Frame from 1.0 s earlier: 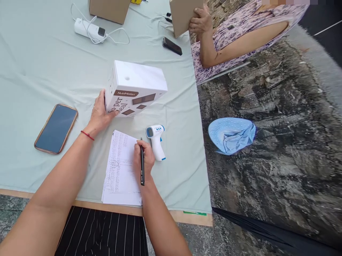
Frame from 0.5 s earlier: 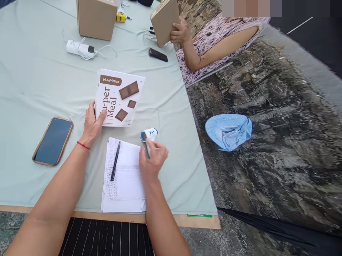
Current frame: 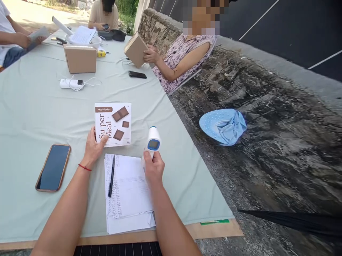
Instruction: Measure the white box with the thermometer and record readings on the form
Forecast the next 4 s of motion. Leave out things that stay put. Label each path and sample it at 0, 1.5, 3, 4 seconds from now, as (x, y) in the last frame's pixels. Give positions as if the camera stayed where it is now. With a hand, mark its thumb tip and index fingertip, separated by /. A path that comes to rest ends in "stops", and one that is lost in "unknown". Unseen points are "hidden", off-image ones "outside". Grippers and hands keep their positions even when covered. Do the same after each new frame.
white Super Meal box: (113, 124) (136, 131) (112, 125) (114, 124)
white and blue infrared thermometer: hidden (149, 148) (142, 154) (145, 160)
black pen: (112, 176) (112, 176) (112, 176) (144, 176)
left hand: (108, 135)/(102, 128) (124, 149)/(114, 130) (107, 142)/(90, 127) (122, 169)/(111, 160)

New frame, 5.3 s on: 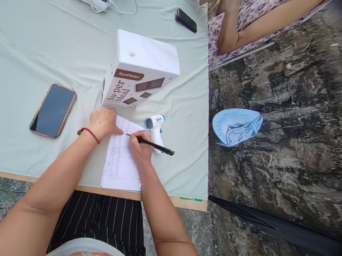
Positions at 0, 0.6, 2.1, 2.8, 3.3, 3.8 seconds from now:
white and blue infrared thermometer: (156, 129) (156, 129) (156, 129) (156, 129) (155, 128) (164, 118)
black pen: (151, 144) (151, 144) (151, 144) (133, 143) stops
left hand: (123, 133)/(112, 119) (122, 133)/(112, 119) (122, 133)/(112, 119) (122, 133)/(112, 119) (115, 126)/(107, 122) (121, 98)/(113, 75)
right hand: (133, 136)/(133, 140) (133, 137)/(133, 141) (134, 136)/(135, 140) (140, 135)/(134, 127) (150, 130)/(156, 123) (157, 124)/(157, 123)

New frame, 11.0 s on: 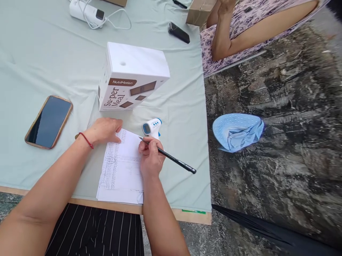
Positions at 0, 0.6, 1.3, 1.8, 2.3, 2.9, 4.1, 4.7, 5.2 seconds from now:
white Super Meal box: (132, 76) (132, 76) (132, 76) (132, 76) (132, 76) (132, 76) (132, 76) (132, 76) (131, 84)
black pen: (167, 155) (153, 156) (146, 155) (146, 155) (147, 155) (146, 155) (149, 155) (141, 158) (128, 152)
left hand: (117, 141)/(116, 134) (117, 141)/(116, 134) (117, 141)/(116, 133) (117, 141)/(116, 133) (117, 141)/(117, 133) (117, 141)/(116, 133) (117, 141)/(116, 133) (121, 129)/(110, 126) unknown
right hand: (151, 141)/(144, 137) (128, 148)/(126, 146) (127, 146)/(128, 150) (127, 147)/(128, 151) (128, 146)/(129, 150) (127, 147)/(129, 151) (130, 146)/(131, 151) (134, 144)/(131, 138) (146, 137)/(154, 128)

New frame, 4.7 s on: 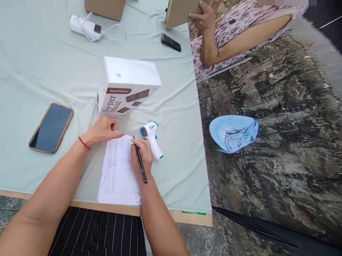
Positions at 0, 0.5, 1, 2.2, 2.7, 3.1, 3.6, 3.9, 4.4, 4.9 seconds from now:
white Super Meal box: (127, 85) (127, 91) (127, 95) (134, 98) (123, 87) (105, 77) (116, 81) stops
white and blue infrared thermometer: (151, 137) (149, 133) (156, 131) (142, 128) (149, 134) (155, 133) (150, 134) (149, 139) stops
black pen: (140, 160) (127, 154) (127, 154) (127, 154) (127, 154) (127, 154) (127, 154) (129, 157) (155, 159) (147, 157)
right hand: (133, 146)/(130, 141) (145, 140)/(152, 131) (149, 137)/(141, 135) (136, 135)/(130, 136) (140, 141)/(137, 136) (146, 138)/(141, 134) (145, 138)/(153, 135) (126, 149)/(126, 141) (144, 148)/(137, 144) (127, 149)/(127, 151)

